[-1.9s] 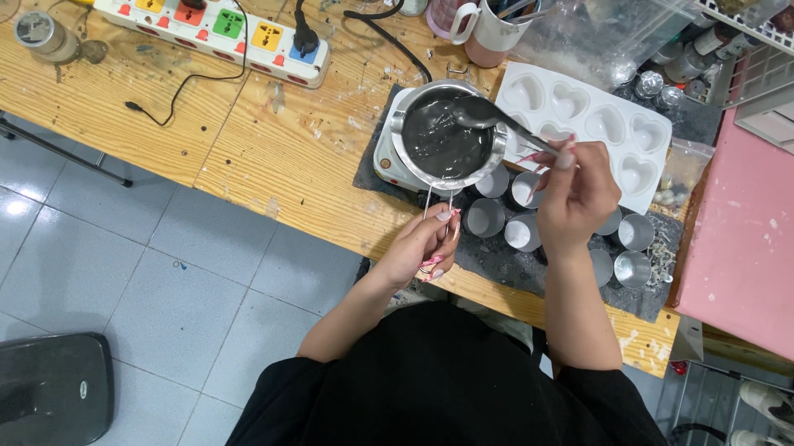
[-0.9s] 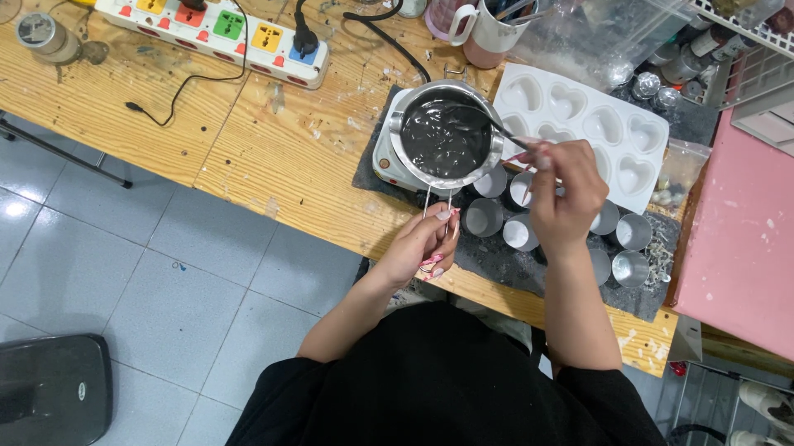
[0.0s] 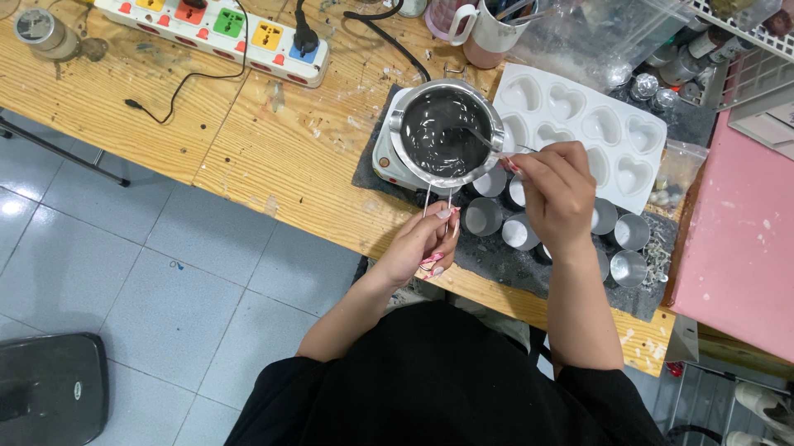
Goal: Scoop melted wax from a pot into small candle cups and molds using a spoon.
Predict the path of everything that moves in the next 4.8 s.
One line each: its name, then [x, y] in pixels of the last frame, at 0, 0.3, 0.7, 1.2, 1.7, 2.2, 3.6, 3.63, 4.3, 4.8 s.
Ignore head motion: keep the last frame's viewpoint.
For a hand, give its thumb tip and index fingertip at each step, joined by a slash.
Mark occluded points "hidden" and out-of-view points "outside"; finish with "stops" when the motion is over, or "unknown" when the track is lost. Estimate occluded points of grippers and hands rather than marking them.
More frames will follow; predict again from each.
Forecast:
metal spoon: [484, 141] [461, 153] [486, 146] [477, 151] [500, 138] [489, 137] [501, 140] [501, 143] [497, 144] [490, 147]
right hand: [519, 167]/[515, 155] [498, 173]/[496, 163] [517, 161]/[517, 157] [543, 145]/[523, 149] [528, 145]/[524, 138] [551, 141]/[531, 140] [574, 141]/[558, 144] [564, 145]/[553, 145] [569, 146]/[548, 150] [518, 155]/[511, 150]

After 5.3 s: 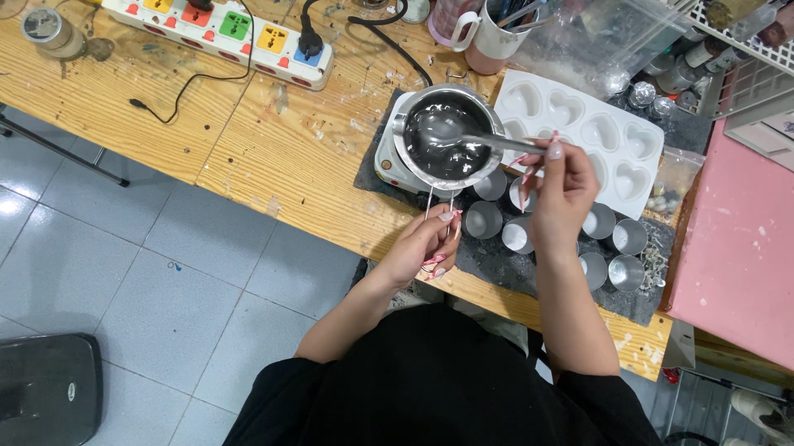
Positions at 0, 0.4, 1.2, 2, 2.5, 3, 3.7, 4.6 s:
metal spoon: [489, 141] [493, 155] [510, 134] [481, 155] [497, 151] [477, 151] [501, 148] [492, 149]
right hand: [555, 146]/[535, 145] [526, 159]/[521, 161] [579, 147]/[561, 144] [538, 152]/[525, 150] [522, 156]/[516, 154] [545, 149]/[523, 151] [528, 157]/[523, 153] [554, 163]/[539, 161]

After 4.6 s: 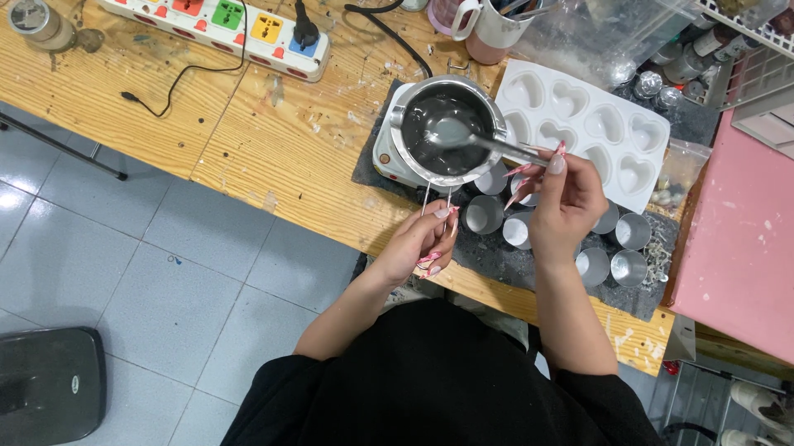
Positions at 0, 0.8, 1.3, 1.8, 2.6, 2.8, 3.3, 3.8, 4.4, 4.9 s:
metal spoon: [494, 145] [482, 162] [500, 147] [522, 135] [470, 160] [475, 155] [501, 135] [488, 164] [481, 167] [489, 178]
right hand: [559, 159]/[543, 157] [538, 164]/[520, 166] [568, 163]/[552, 162] [577, 171]/[574, 169] [500, 190]/[507, 185] [508, 184]/[515, 183] [539, 167]/[543, 168] [529, 167]/[521, 166] [549, 173]/[536, 171] [560, 193]/[548, 194]

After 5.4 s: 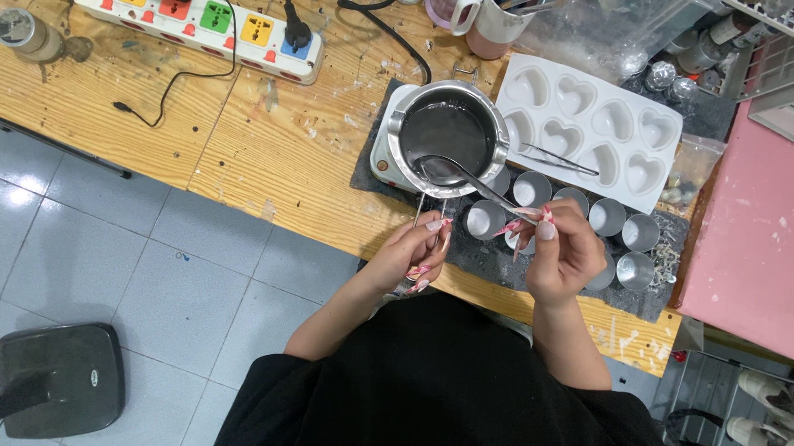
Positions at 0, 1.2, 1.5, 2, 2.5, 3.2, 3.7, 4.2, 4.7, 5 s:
metal spoon: [479, 186] [469, 196] [480, 186] [484, 172] [509, 174] [705, 251] [737, 270] [641, 194] [499, 161] [488, 165]
right hand: [547, 219]/[539, 214] [513, 235]/[517, 236] [541, 212]/[531, 211] [564, 167]/[546, 171] [596, 174]/[577, 176] [785, 301]/[755, 292] [765, 298]/[753, 298] [728, 256]/[709, 249] [518, 171]/[516, 175] [529, 164]/[517, 167]

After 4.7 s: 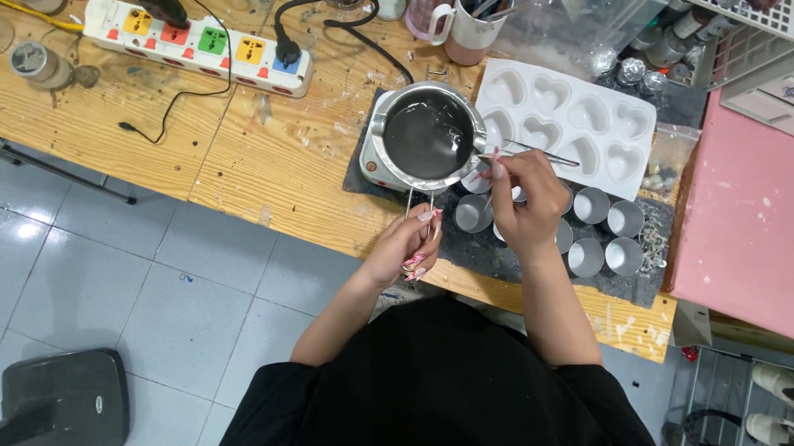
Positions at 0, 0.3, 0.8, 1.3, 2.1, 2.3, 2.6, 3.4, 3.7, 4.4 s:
metal spoon: [476, 154] [471, 162] [483, 146] [454, 135] [459, 142] [442, 149] [471, 152] [464, 148] stops
left hand: [425, 213]/[433, 228] [429, 213]/[437, 229] [429, 214]/[437, 230] [431, 214]/[437, 230] [427, 214]/[437, 228] [423, 207]/[435, 224] [411, 196]/[432, 217] [390, 200]/[389, 200] [429, 209]/[400, 211] [427, 207]/[403, 205]
right hand: [495, 161]/[494, 165] [508, 157]/[497, 162] [555, 150]/[538, 154] [488, 153]/[485, 149] [489, 170]/[488, 159] [483, 172]/[476, 162] [502, 163]/[502, 160] stops

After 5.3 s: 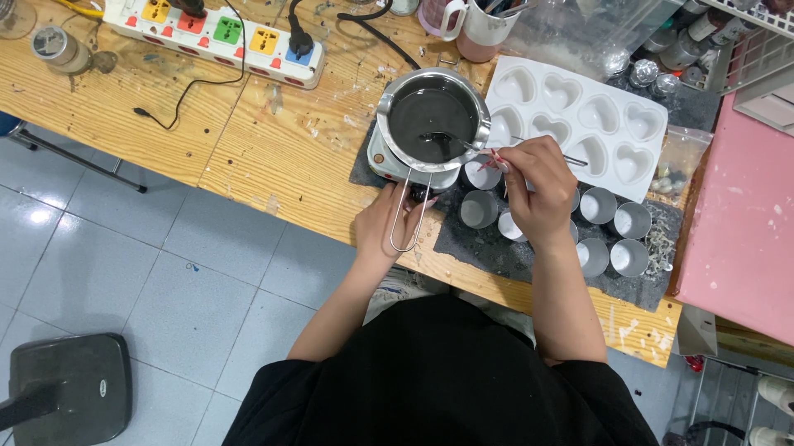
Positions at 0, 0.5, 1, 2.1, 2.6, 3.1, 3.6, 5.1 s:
metal spoon: [465, 144] [466, 145] [466, 147] [480, 128] [449, 165] [460, 148] [459, 164] [474, 140]
left hand: [427, 206]/[408, 185] [434, 209]/[408, 176] [431, 207]/[408, 189] [419, 215]/[442, 225] [430, 216]/[449, 230] [426, 219]/[444, 231] [425, 218]/[442, 231] [415, 219]/[434, 231]
right hand: [501, 157]/[501, 151] [501, 158]/[501, 153] [502, 161]/[503, 154] [549, 130]/[530, 132] [479, 200]/[475, 186] [484, 187]/[477, 171] [483, 197]/[483, 186] [498, 165]/[496, 155]

